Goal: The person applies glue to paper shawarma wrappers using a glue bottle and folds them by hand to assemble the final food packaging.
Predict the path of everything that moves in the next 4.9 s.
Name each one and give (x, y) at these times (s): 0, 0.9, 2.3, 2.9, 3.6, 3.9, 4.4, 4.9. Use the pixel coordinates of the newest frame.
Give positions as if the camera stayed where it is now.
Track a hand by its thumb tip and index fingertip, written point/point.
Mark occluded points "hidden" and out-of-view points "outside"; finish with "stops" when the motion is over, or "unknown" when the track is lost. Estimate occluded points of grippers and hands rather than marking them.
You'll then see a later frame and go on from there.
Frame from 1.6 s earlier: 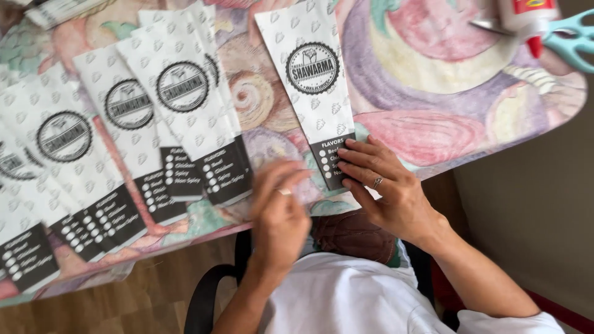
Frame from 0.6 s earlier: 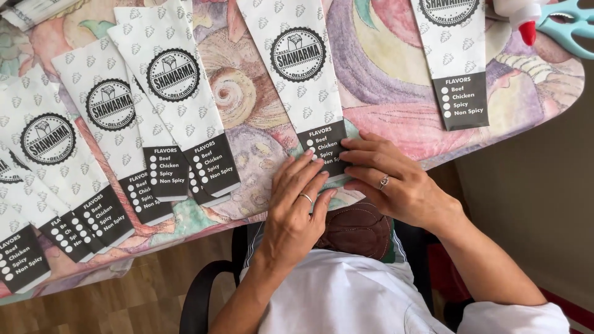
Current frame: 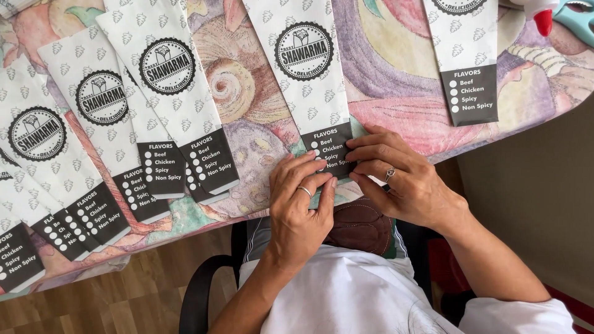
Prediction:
shawarma paper wrapper: (463, 37) (463, 37) (480, 26) (466, 35) stops
shawarma paper wrapper: (310, 74) (308, 76) (422, 40) (398, 56) (398, 56) (398, 56) (398, 56) (419, 49)
shawarma paper wrapper: (176, 89) (176, 89) (176, 89) (289, 77) (289, 84) (290, 84) (293, 83) (356, 61)
left hand: (332, 175)/(331, 178) (324, 175)/(331, 164) (410, 147)/(421, 121) (319, 170)/(315, 133) (319, 185)/(314, 183) (314, 178)/(314, 182) (313, 176)/(313, 169) (366, 159)/(381, 137)
right hand: (350, 177)/(357, 175) (353, 171)/(352, 167) (478, 116)/(485, 99) (337, 189)/(331, 172) (342, 186)/(336, 179) (334, 177)/(340, 174) (344, 171)/(336, 170) (426, 142)/(424, 135)

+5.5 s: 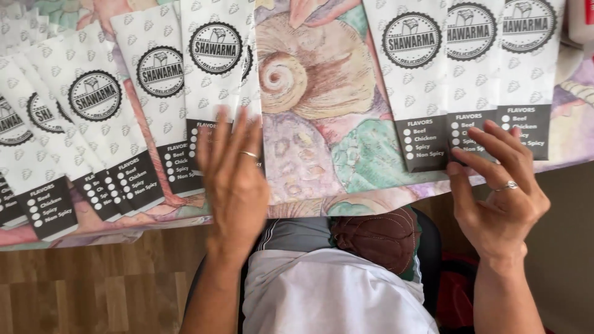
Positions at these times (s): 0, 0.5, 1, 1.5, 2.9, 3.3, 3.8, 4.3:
shawarma paper wrapper: (251, 83) (326, 88) (325, 87) (324, 87) (366, 73) (366, 74) (374, 77) (374, 77)
shawarma paper wrapper: (214, 74) (273, 79) (228, 82) (228, 82) (228, 82) (252, 80) (324, 78) (320, 83)
left hand: (245, 161)/(271, 125) (308, 165)/(305, 145) (336, 193)/(332, 182) (330, 181)/(330, 182) (362, 175)/(379, 154) (282, 180)/(285, 140) (334, 173)/(339, 156) (334, 190)/(332, 183)
right hand: (452, 158)/(453, 157) (330, 198)/(330, 175) (346, 198)/(346, 182) (346, 185)/(353, 185) (417, 164)/(415, 154) (375, 175)/(370, 165) (376, 178)/(368, 165) (347, 192)/(347, 184)

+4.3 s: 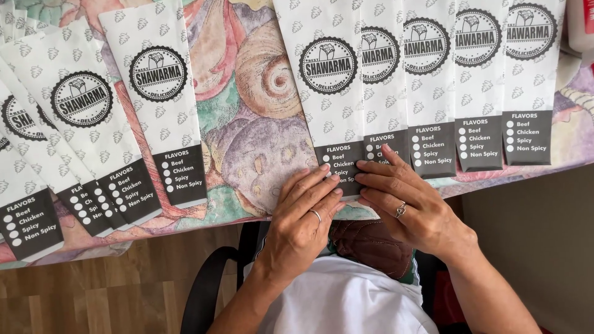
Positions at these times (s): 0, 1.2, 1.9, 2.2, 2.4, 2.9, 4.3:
shawarma paper wrapper: (164, 97) (243, 94) (279, 102) (277, 104) (278, 105) (275, 107) (281, 105)
shawarma paper wrapper: (95, 122) (95, 122) (95, 122) (95, 122) (95, 122) (95, 122) (236, 109)
left hand: (344, 201)/(343, 193) (284, 180)/(274, 150) (298, 208)/(298, 196) (299, 207)/(298, 200) (296, 203)/(297, 200) (293, 194)/(293, 192) (264, 210)/(248, 191)
right hand: (360, 203)/(360, 195) (368, 195)/(347, 183) (336, 207)/(326, 197) (316, 209)/(316, 200) (315, 207)/(315, 202) (309, 196)/(313, 194) (331, 195)/(327, 187)

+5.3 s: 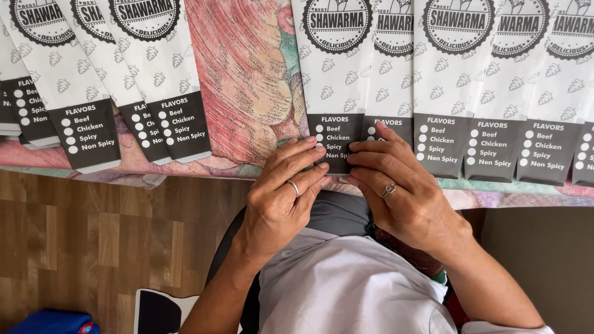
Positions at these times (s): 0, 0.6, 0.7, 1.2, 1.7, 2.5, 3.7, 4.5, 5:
shawarma paper wrapper: (160, 54) (160, 54) (160, 54) (279, 52) (282, 50) (282, 56) (290, 48) stops
shawarma paper wrapper: (116, 67) (116, 67) (116, 67) (116, 67) (116, 67) (116, 67) (196, 49) (192, 62) (197, 63)
left hand: (328, 174)/(328, 168) (295, 164)/(324, 157) (272, 153)/(290, 139) (276, 158)/(295, 123) (276, 168)/(277, 154) (275, 158)/(274, 157) (249, 148)/(255, 119) (224, 163)/(223, 152) (218, 149)/(220, 149)
right hand: (348, 180)/(349, 174) (355, 168)/(351, 170) (355, 169)/(350, 169) (363, 173)/(337, 162) (340, 174)/(324, 164) (302, 164)/(305, 168) (305, 162)/(291, 150) (242, 168)/(246, 160) (246, 152)/(249, 156)

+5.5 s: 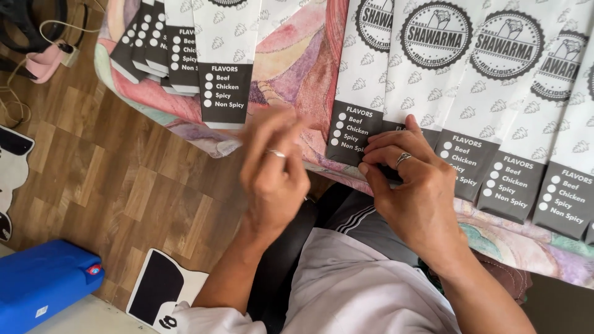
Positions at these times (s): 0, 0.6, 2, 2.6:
shawarma paper wrapper: (365, 60) (371, 85) stops
shawarma paper wrapper: (226, 42) (336, 54) (323, 57) (334, 48)
shawarma paper wrapper: hidden (190, 34) (190, 34) (198, 13)
left hand: (288, 138)/(305, 118) (342, 159)/(327, 122) (300, 140)/(293, 135) (196, 62)/(199, 32)
right hand: (364, 160)/(364, 163) (365, 167)/(353, 154) (321, 148)/(319, 151) (327, 147)/(323, 153)

